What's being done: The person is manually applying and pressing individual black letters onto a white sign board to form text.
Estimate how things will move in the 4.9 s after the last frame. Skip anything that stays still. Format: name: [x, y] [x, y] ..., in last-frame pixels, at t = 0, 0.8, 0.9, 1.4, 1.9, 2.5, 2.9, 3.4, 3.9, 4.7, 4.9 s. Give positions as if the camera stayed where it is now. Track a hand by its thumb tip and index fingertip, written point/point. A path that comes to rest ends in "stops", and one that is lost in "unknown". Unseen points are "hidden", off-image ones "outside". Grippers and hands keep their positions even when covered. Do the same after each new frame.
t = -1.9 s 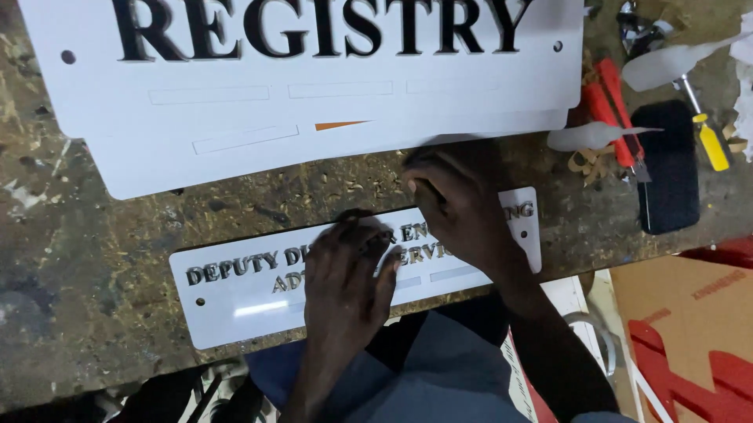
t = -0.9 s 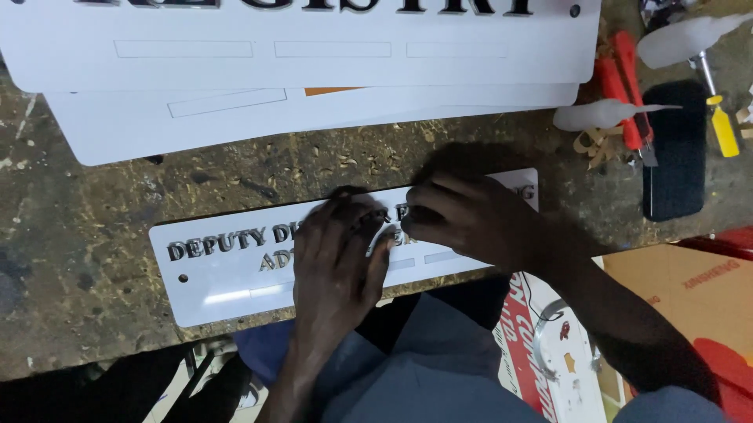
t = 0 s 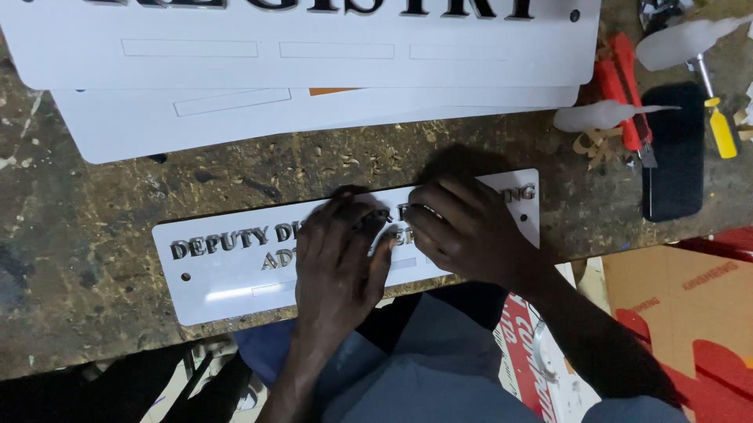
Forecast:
right hand: [409, 222]/[409, 218] [395, 165]/[388, 162] [394, 164]/[388, 161] [412, 159]/[391, 159] [445, 150]/[433, 155] [415, 164]/[413, 156] [410, 162]/[397, 155] [421, 205]/[418, 203] [412, 205]/[416, 207] [422, 205]/[418, 202] [424, 209]/[418, 213]

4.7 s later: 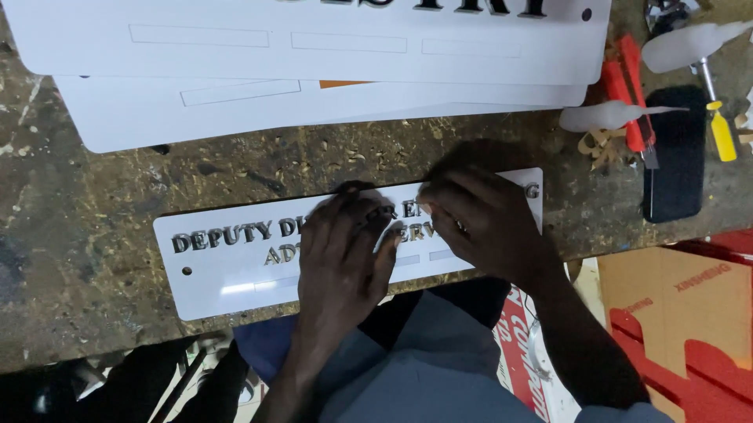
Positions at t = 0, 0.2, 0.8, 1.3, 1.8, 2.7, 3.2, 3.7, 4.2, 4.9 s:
left hand: [399, 237]/[390, 215] [400, 236]/[391, 214] [401, 237]/[391, 215] [423, 251]/[400, 218] [430, 256]/[400, 215] [413, 249]/[397, 218] stops
right hand: [428, 201]/[424, 199] [430, 205]/[424, 210] [430, 211]/[423, 212] [441, 205]/[421, 203] [455, 200]/[425, 205] [421, 216]/[423, 217] [451, 197]/[443, 195] [425, 184]/[413, 178] [424, 209]/[425, 203] [418, 208]/[420, 197]

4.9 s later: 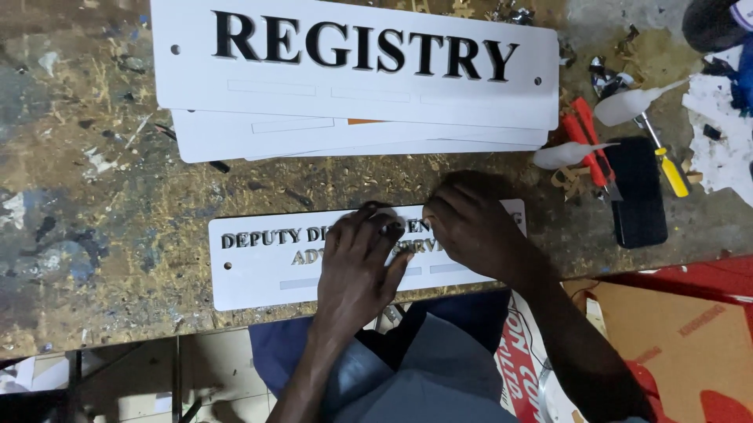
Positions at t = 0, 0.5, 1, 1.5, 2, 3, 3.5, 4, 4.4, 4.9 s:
right hand: [419, 222]/[422, 215] [425, 221]/[429, 218] [435, 205]/[433, 209] [426, 216]/[431, 222] [434, 211]/[435, 215] [434, 217]/[426, 208] [431, 219]/[434, 224] [423, 213]/[422, 212] [421, 212]/[428, 216] [439, 187]/[419, 182]

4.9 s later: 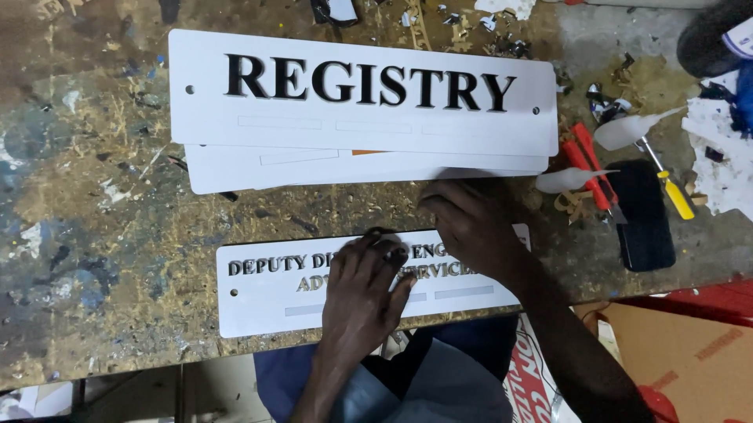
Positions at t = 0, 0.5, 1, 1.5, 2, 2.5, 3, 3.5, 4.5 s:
right hand: [440, 212]/[420, 208] [445, 208]/[424, 202] [441, 241]/[442, 232] [446, 246]/[444, 240] [455, 251]/[447, 239] [454, 250]/[440, 236] [451, 253]/[441, 233] [442, 241]/[441, 226] [425, 210]/[429, 208]

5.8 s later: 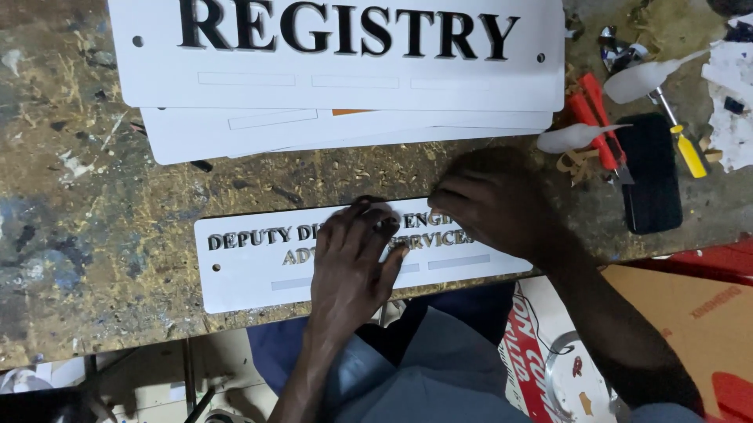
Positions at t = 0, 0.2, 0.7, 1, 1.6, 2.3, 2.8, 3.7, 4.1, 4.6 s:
right hand: [440, 211]/[436, 202] [435, 213]/[432, 204] [437, 226]/[434, 218] [437, 222]/[429, 214] [434, 219]/[428, 215] [446, 227]/[440, 223] [433, 213]/[427, 217] [454, 186]/[443, 190] [442, 177]/[428, 175] [442, 214]/[439, 215]

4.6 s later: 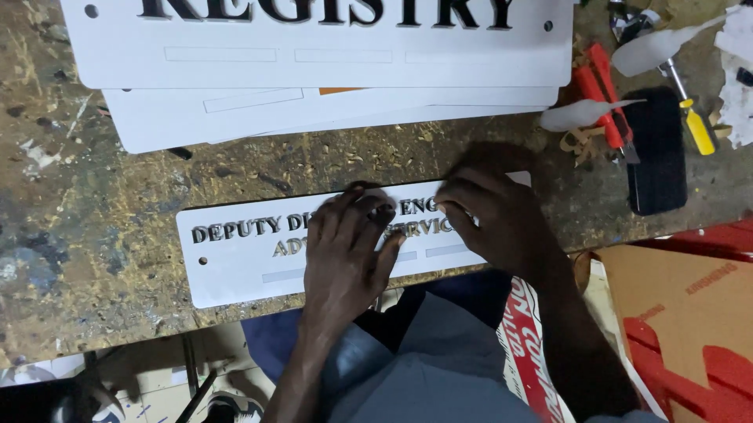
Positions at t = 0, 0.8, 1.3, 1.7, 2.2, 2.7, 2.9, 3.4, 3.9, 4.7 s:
right hand: [441, 201]/[438, 201] [437, 202]/[438, 203] [435, 201]/[436, 201] [437, 204]/[438, 202] [438, 203]/[438, 198] [435, 206]/[437, 200] [439, 204]/[439, 197] [437, 202]/[435, 197] [432, 206]/[436, 203] [412, 157]/[403, 157]

